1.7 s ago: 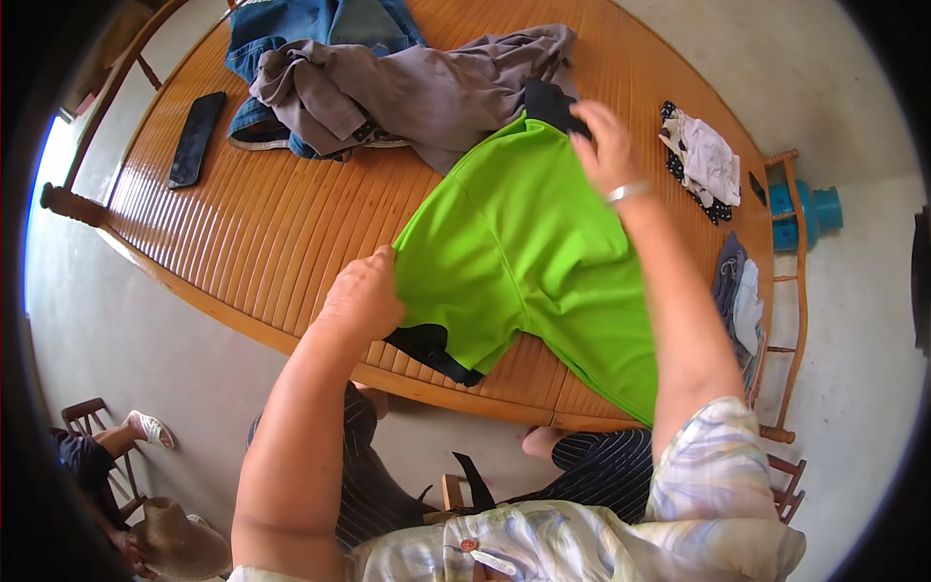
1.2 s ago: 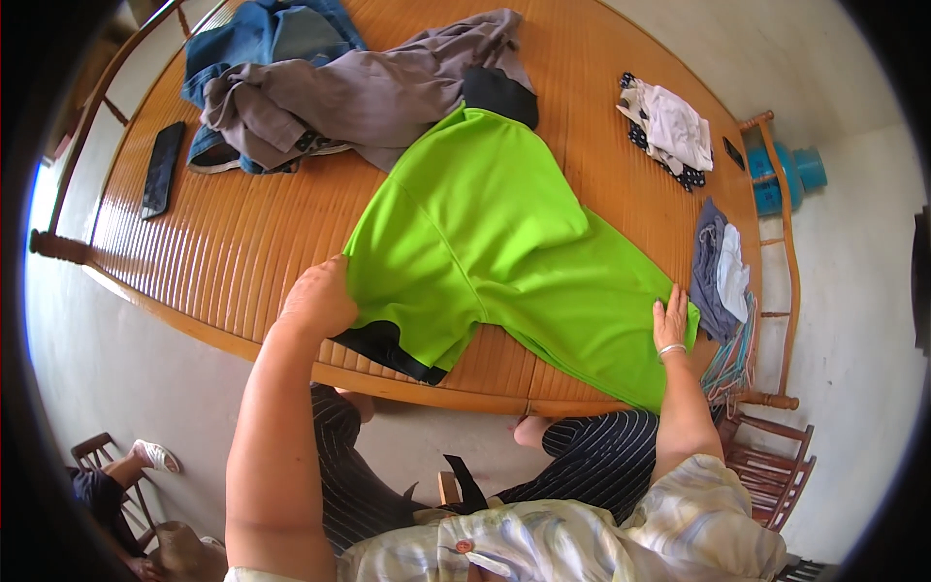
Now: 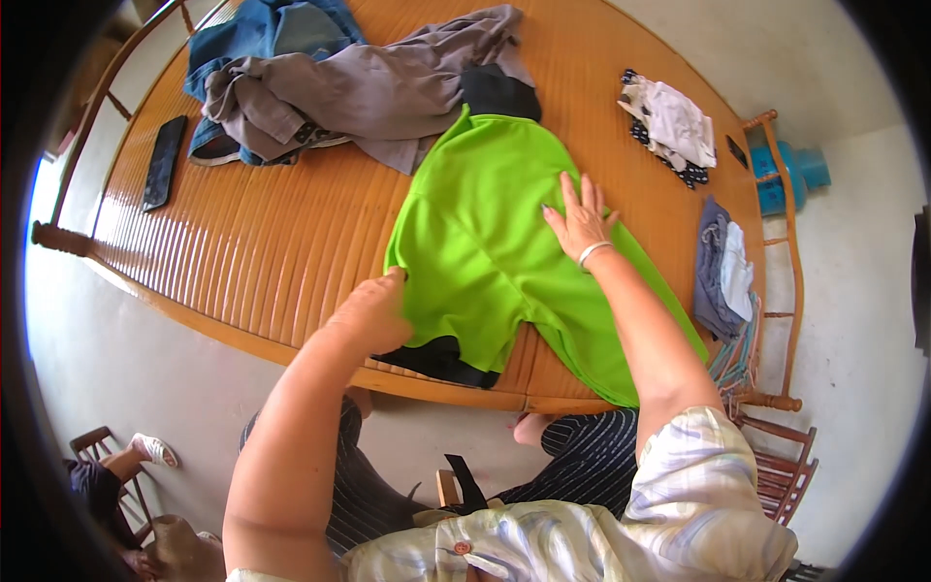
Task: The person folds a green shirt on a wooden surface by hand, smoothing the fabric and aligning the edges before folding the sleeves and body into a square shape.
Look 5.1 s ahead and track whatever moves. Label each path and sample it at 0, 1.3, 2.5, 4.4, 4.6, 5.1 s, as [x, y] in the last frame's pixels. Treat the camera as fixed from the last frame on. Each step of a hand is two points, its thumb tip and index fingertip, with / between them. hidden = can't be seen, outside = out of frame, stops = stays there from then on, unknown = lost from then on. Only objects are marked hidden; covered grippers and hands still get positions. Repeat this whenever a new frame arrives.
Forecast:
green polo shirt with black collar: [521, 255] [536, 261] [546, 267] [565, 274] [568, 275] [542, 293]
left hand: [401, 323]/[396, 281] [407, 355]/[412, 336] [423, 368]/[429, 344] [453, 325]/[454, 296] [421, 318]/[454, 281] [412, 335]/[398, 332]
right hand: [556, 209]/[574, 172] [681, 349]/[696, 344] [702, 356]/[697, 359] [504, 356]/[503, 327] [528, 362]/[513, 334] [553, 331]/[523, 319]

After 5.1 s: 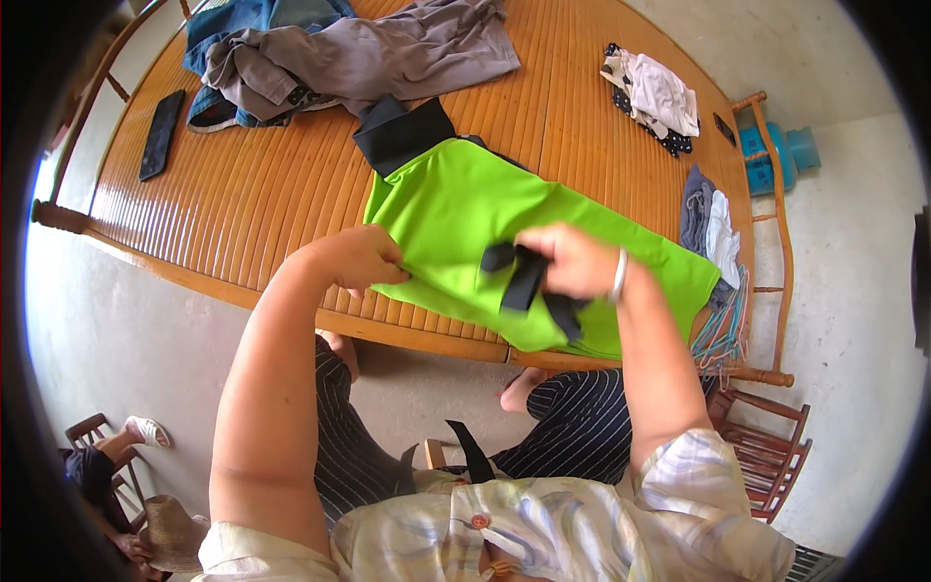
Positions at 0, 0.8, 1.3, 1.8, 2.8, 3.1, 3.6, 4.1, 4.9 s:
green polo shirt with black collar: [527, 240] [533, 250] [531, 250] [529, 253] [495, 237] [472, 234] [485, 232] [480, 233] [573, 246]
left hand: [398, 282]/[385, 281] [396, 261]/[381, 264] [394, 266]/[378, 262] [396, 208]/[353, 188] [308, 168]/[309, 164] [292, 179]/[273, 181] [328, 209]/[316, 196] [325, 223]/[312, 177] [566, 267]/[589, 162]
right hand: [538, 279]/[508, 265] [530, 301]/[548, 270] [475, 277]/[497, 223] [561, 258]/[601, 235] [407, 244]/[435, 190] [489, 242]/[519, 194] [604, 244]/[635, 221] [427, 263]/[451, 208] [584, 209]/[525, 181]

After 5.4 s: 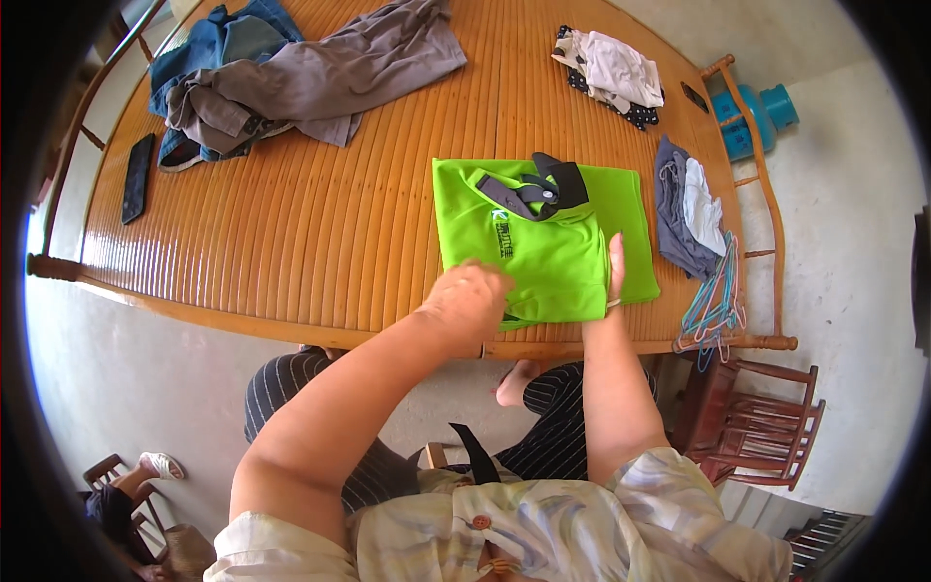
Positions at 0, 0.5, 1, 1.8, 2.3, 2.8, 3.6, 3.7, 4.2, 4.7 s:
green polo shirt with black collar: [535, 240] [541, 245] [535, 242] [531, 242] [526, 240] [528, 240] [532, 243] [533, 243] [528, 240] [485, 233]
left hand: [500, 311]/[499, 292] [475, 317]/[471, 303] [475, 324]/[469, 308] [477, 326]/[470, 308] [476, 334]/[474, 310] [478, 337]/[475, 312] [455, 271]/[421, 255] [461, 269]/[428, 256] [441, 256]/[428, 250] [413, 273]/[412, 209]
right hand: [616, 231]/[580, 215] [591, 233]/[586, 220] [576, 188]/[581, 181] [524, 176]/[512, 152] [522, 157]/[528, 130] [458, 219]/[466, 166] [568, 261]/[582, 238] [574, 262]/[586, 240] [517, 268]/[535, 220] [478, 275]/[489, 218]

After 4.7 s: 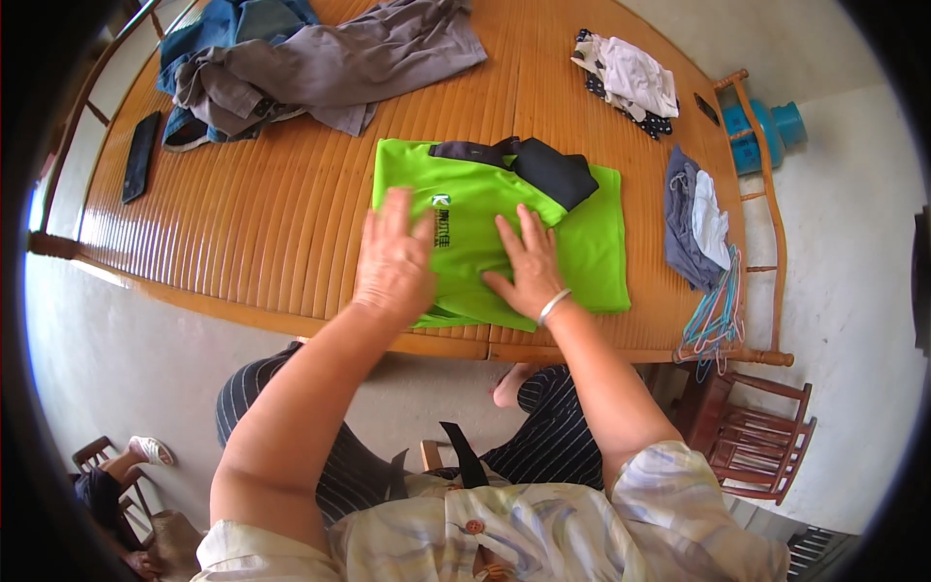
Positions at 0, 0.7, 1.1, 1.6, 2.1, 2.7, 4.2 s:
green polo shirt with black collar: [498, 233] [490, 231] [497, 233] [503, 235] [486, 236] [520, 216] [523, 242]
left hand: [422, 269]/[426, 204] [488, 366]/[505, 312] [427, 249]/[410, 199] [421, 257]/[385, 214] [408, 237]/[387, 185] [540, 233]/[509, 157] [493, 348]/[497, 297]
right hand: [487, 275]/[502, 218] [538, 186]/[556, 148] [503, 204]/[525, 161] [470, 245]/[492, 198] [466, 231]/[492, 182] [515, 211]/[480, 192] [527, 190]/[534, 150]

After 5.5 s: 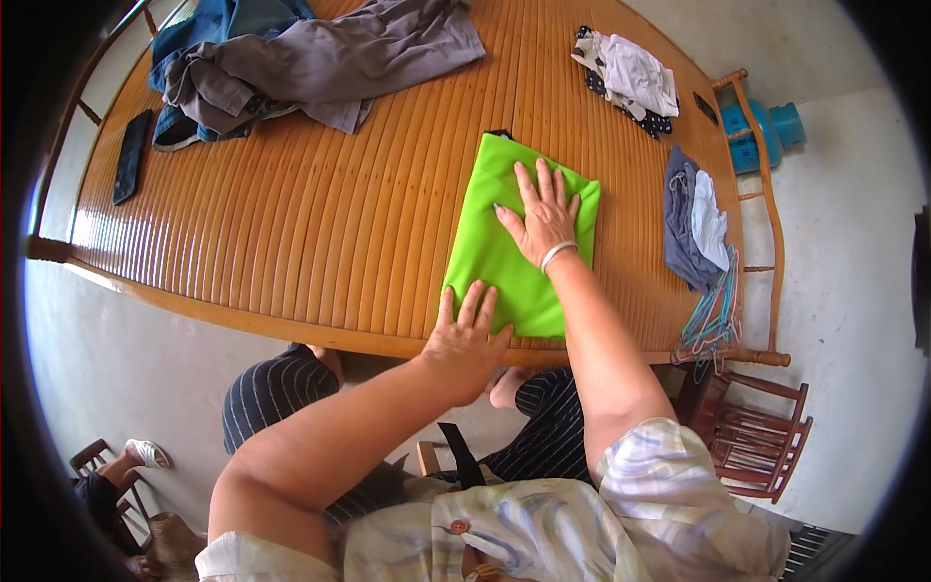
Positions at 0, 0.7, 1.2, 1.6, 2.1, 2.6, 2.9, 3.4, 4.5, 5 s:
green polo shirt with black collar: [524, 240] [505, 223] [490, 233] [500, 245] [507, 235] [502, 256] stops
left hand: [483, 381]/[505, 319] [473, 348]/[487, 294] [494, 378]/[493, 324] [474, 283]/[472, 230] [460, 302]/[439, 277] [479, 336]/[464, 316] [421, 213]/[414, 215] [428, 193]/[414, 207] [426, 193]/[417, 201] [415, 175]/[420, 200]
right hand: [497, 209]/[521, 165] [536, 263]/[557, 216] [549, 302]/[537, 243] [569, 257]/[600, 223] [573, 243]/[601, 213] [553, 247]/[576, 209] [543, 255]/[562, 213] [535, 263]/[554, 222] [548, 255]/[568, 220] [549, 256]/[567, 220]

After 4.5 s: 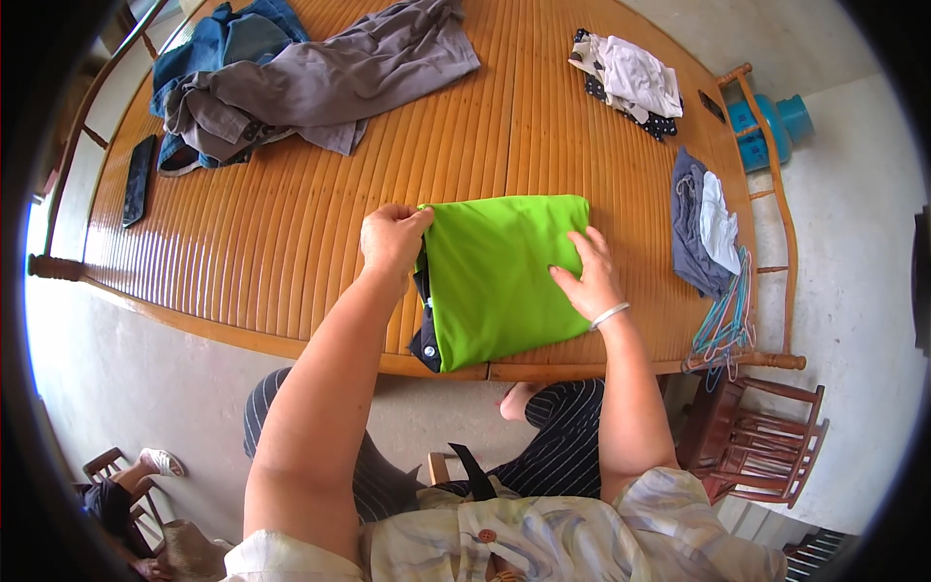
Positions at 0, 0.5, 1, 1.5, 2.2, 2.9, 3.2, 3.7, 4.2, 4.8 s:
left hand: [427, 212]/[419, 220] [414, 195]/[421, 220] [424, 203]/[420, 221] [422, 211]/[422, 222] [433, 210]/[421, 208] [416, 216]/[402, 206] [498, 274]/[492, 215] [483, 285]/[469, 225] [522, 330]/[517, 257] unknown
right hand: [554, 270]/[573, 234] [554, 271]/[573, 234] [554, 272]/[569, 233] [577, 245]/[593, 219] [575, 214]/[581, 205] [572, 196]/[583, 186] [515, 231]/[518, 194] [541, 225]/[568, 183] [527, 272]/[547, 222] [549, 280]/[567, 242]

